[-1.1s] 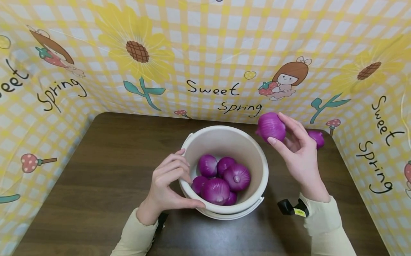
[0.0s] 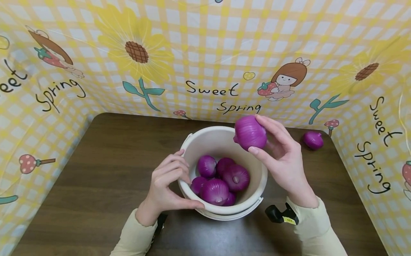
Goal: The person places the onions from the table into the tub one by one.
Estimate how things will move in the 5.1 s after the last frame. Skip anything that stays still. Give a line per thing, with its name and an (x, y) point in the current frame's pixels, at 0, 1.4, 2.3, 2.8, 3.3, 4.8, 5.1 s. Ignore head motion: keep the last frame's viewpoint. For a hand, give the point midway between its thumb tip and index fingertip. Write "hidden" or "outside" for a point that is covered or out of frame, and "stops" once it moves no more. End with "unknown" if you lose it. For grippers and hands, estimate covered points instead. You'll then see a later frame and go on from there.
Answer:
purple onion: (250, 133) (218, 154) stops
right hand: (247, 134) (218, 148) (234, 144) (246, 140) (258, 136) (281, 132) (284, 132)

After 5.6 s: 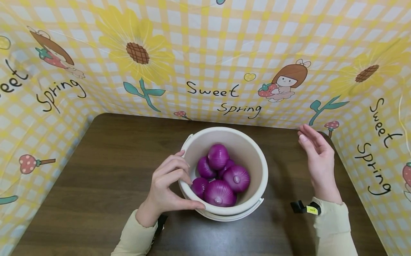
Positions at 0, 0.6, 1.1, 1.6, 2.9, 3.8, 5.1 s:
right hand: (294, 131) (298, 134) (304, 137) (309, 139) (311, 139) (309, 139) (307, 134)

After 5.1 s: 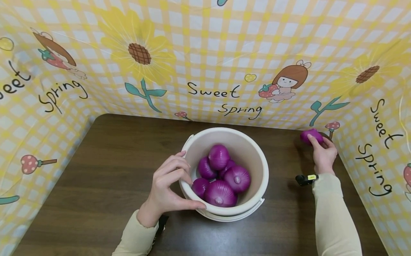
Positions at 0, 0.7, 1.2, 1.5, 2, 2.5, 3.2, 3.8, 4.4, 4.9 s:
purple onion: (311, 137) (308, 136) (307, 135) (305, 133) (304, 131) (301, 127) (300, 124) (295, 123) (291, 122) (287, 125)
right hand: (308, 135) (303, 133) (300, 130) (299, 129) (298, 127) (297, 122) (295, 119) (291, 118) (288, 118) (283, 121)

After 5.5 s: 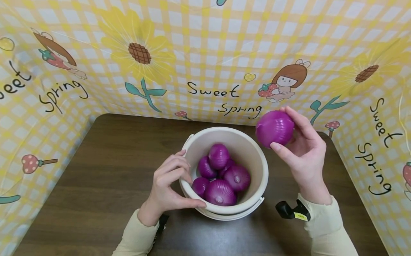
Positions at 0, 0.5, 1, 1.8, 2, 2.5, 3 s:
purple onion: (275, 129) (264, 134) (251, 139) (228, 149) (225, 149) (205, 169) (205, 169)
right hand: (271, 126) (260, 131) (249, 137) (223, 148) (220, 149) (219, 148) (223, 148)

